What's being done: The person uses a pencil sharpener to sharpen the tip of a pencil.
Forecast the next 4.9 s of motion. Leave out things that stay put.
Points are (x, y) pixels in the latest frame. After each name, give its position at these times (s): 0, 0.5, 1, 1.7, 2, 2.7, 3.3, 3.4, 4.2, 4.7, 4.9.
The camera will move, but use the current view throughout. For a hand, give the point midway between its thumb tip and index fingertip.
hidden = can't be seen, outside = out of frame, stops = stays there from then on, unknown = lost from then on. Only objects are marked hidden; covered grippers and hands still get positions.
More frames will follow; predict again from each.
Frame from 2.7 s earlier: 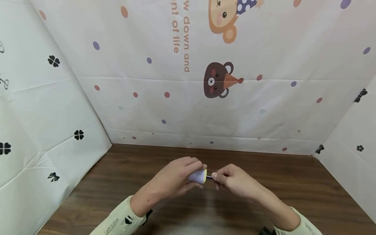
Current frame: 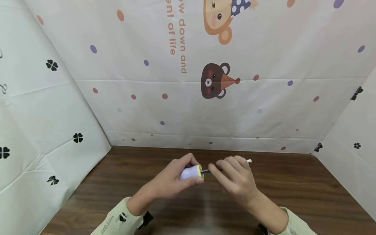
purple and yellow pencil sharpener: (192, 173) (194, 177) (197, 177) (191, 179) (200, 183) (192, 175) (199, 183) (200, 184) (196, 178) (190, 173) (188, 174)
dark blue pencil: (224, 167) (223, 177) (222, 179) (224, 176) (224, 189) (225, 171) (223, 182) (224, 188) (220, 185) (231, 193) (234, 196)
left hand: (203, 178) (204, 184) (205, 183) (202, 185) (203, 186) (203, 181) (205, 189) (205, 189) (200, 178) (198, 178) (196, 178)
right hand: (212, 169) (210, 183) (210, 183) (210, 176) (211, 191) (210, 173) (210, 190) (211, 192) (211, 185) (221, 187) (227, 186)

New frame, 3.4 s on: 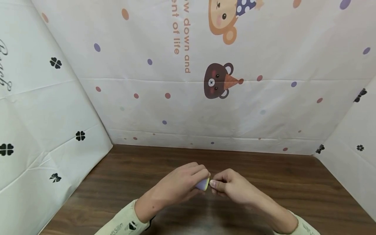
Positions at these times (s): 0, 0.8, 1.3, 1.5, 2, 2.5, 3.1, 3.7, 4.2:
purple and yellow pencil sharpener: (202, 184) (198, 178) (192, 173) (190, 173) (197, 175) (200, 176) stops
dark blue pencil: (226, 188) (222, 185) (233, 194) (236, 196) (236, 190) (233, 185) stops
left hand: (208, 189) (202, 178) (201, 178) (199, 178) (201, 176) (203, 177) (204, 179) (205, 179) unknown
right hand: (213, 192) (213, 185) (223, 187) (229, 186) (234, 180) stops

